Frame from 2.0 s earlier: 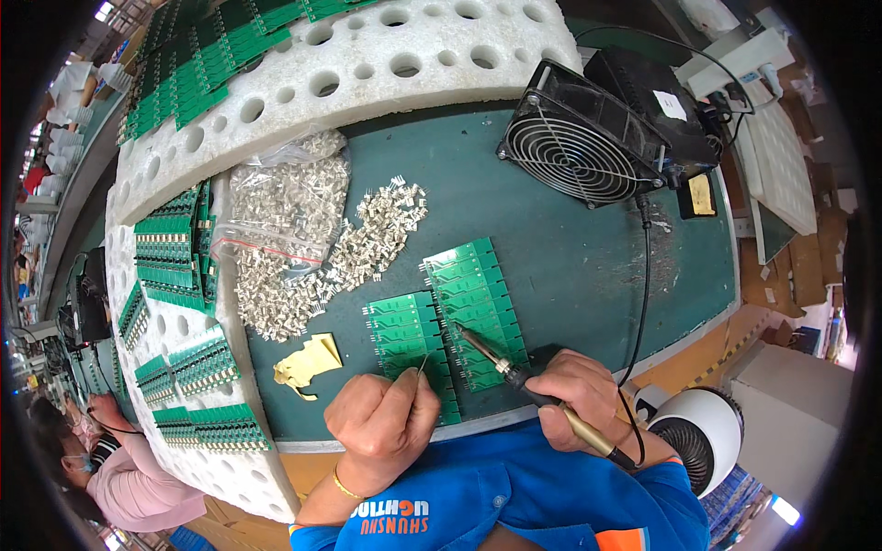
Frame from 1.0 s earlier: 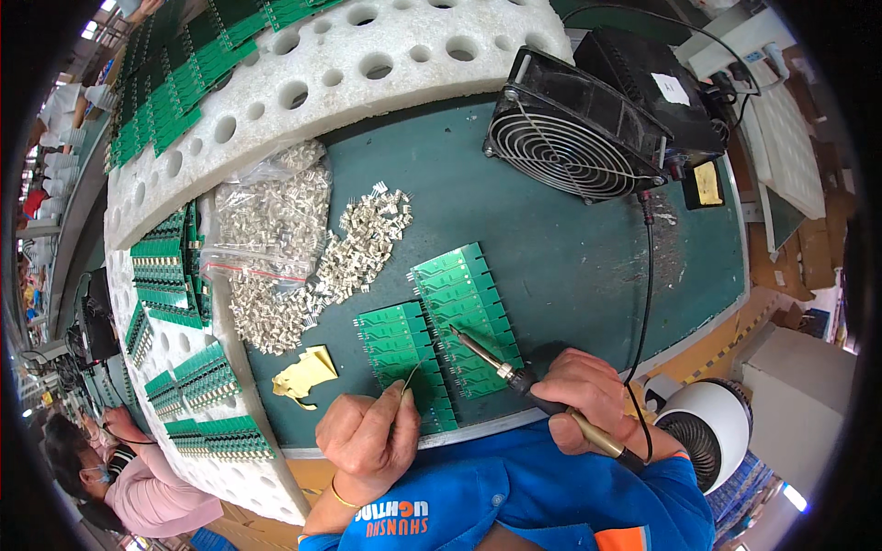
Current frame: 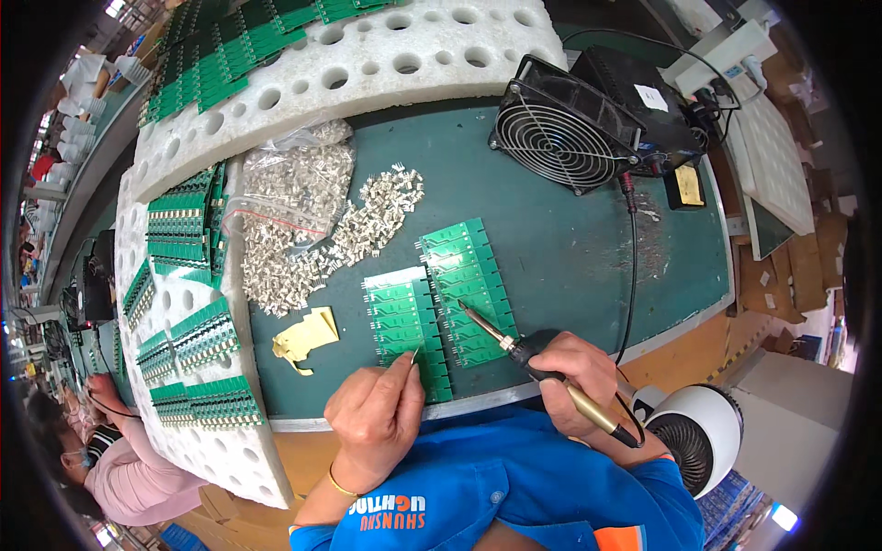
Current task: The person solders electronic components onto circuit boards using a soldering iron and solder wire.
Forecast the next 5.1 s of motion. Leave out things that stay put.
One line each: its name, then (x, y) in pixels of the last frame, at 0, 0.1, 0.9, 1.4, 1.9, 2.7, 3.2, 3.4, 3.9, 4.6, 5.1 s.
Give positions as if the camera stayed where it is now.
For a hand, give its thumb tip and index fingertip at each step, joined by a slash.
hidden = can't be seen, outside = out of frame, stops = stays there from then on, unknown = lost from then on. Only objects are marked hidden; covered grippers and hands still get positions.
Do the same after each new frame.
right hand: (532, 382)/(537, 359) (528, 382)/(534, 361) (521, 371)/(526, 356) (521, 370)/(527, 355) (520, 369)/(526, 354) (523, 377)/(528, 359) (520, 376)/(526, 360) (521, 378)/(526, 360) (517, 389)/(526, 368) (516, 399)/(524, 371) (518, 402)/(525, 374)

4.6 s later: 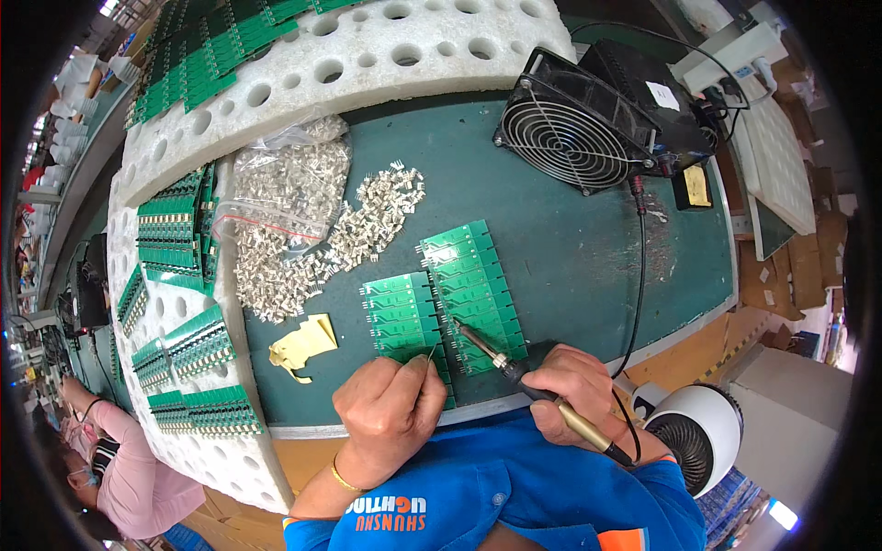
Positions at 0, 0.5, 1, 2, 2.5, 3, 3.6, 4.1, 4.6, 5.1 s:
thin solder wire: (431, 354) (429, 356) (418, 360) (429, 372) (440, 372) stops
left hand: (425, 367)/(426, 362) (424, 369)/(423, 363) (410, 376)/(407, 363) (426, 379)/(418, 391) (436, 382)/(431, 392) stops
right hand: (522, 408)/(530, 378) (524, 410)/(531, 381) (531, 407)/(537, 377) (535, 399)/(541, 381) (534, 389)/(539, 376) (533, 388)/(538, 375) (536, 383)/(540, 372) (535, 383)/(539, 373) stops

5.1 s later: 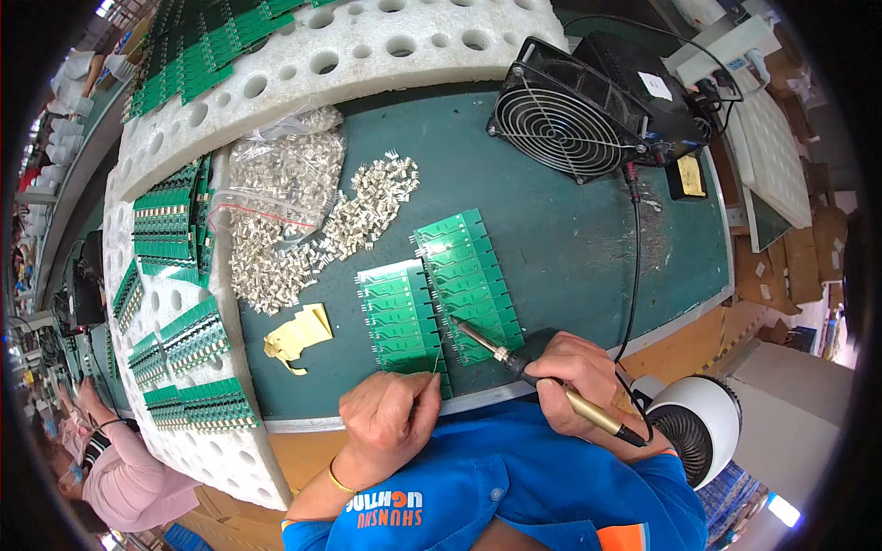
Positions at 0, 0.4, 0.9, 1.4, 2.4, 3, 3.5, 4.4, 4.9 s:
right hand: (530, 378)/(534, 368) (529, 378)/(532, 369) (532, 381)/(535, 372) (532, 377)/(534, 367) (528, 391)/(533, 373) (523, 414)/(529, 377) stops

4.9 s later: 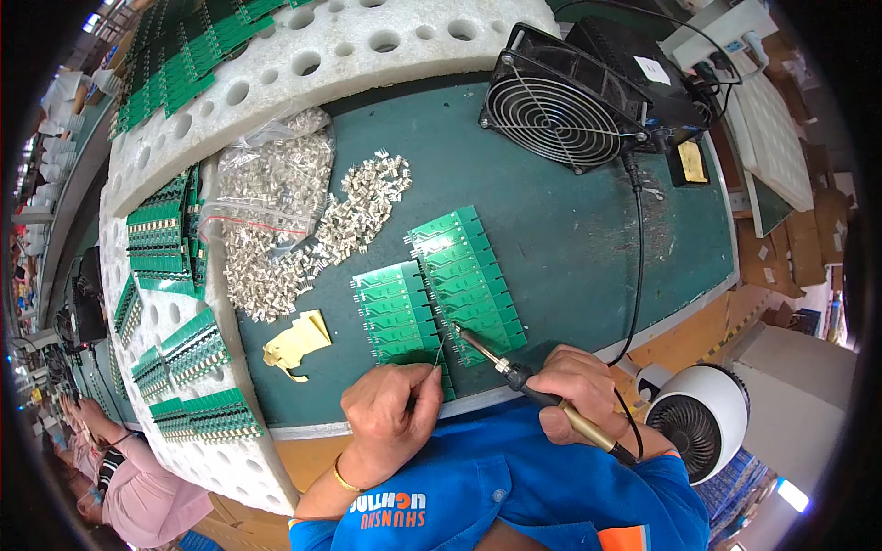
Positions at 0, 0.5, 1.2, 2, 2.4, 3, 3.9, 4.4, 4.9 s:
right hand: (528, 418)/(532, 380) (537, 421)/(541, 381) (540, 387)/(544, 376) (539, 383)/(543, 376) (538, 384)/(542, 376) (536, 399)/(540, 387) (528, 418)/(538, 391) (540, 416)/(546, 394) (545, 395)/(549, 387)

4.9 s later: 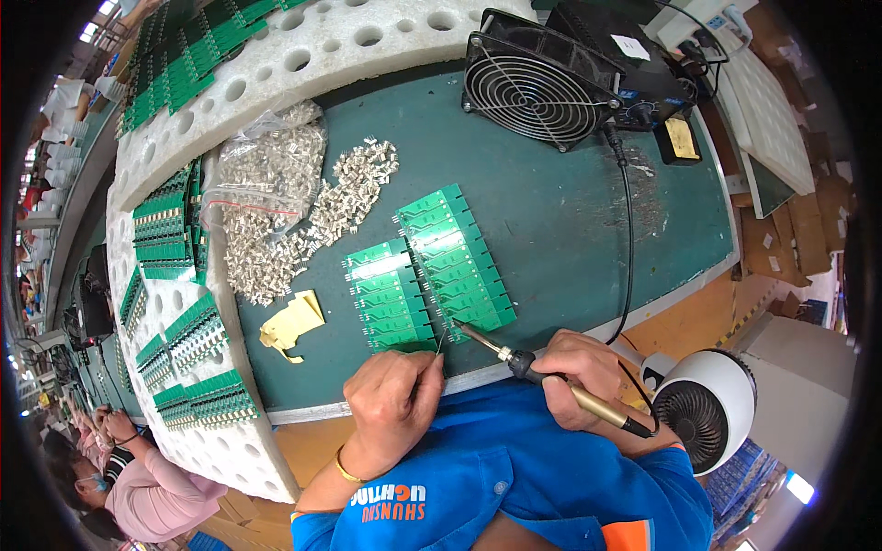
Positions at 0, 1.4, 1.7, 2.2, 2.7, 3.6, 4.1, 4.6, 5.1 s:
right hand: (537, 374)/(541, 364) (537, 374)/(538, 367) (533, 381)/(535, 374) (528, 396)/(534, 378) (529, 392)/(535, 374) (529, 400)/(535, 378) (526, 410)/(533, 381) (534, 405)/(540, 380) (540, 396)/(544, 379)

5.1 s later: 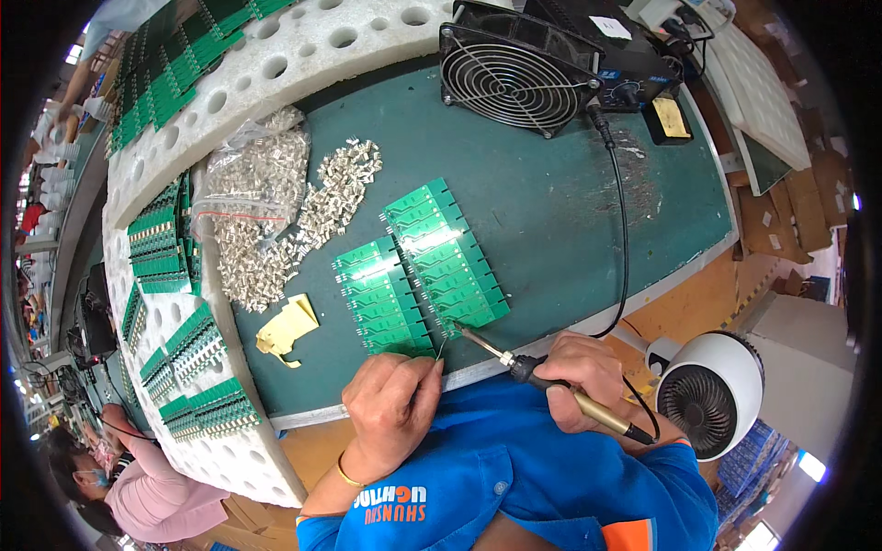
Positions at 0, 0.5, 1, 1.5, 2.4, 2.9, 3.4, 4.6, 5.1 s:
right hand: (539, 389)/(542, 371) (540, 374)/(542, 367) (540, 374)/(544, 365) (542, 374)/(543, 365) (538, 382)/(540, 374) (536, 391)/(540, 377) (539, 392)/(542, 378) (534, 408)/(540, 380) (533, 408)/(539, 381)

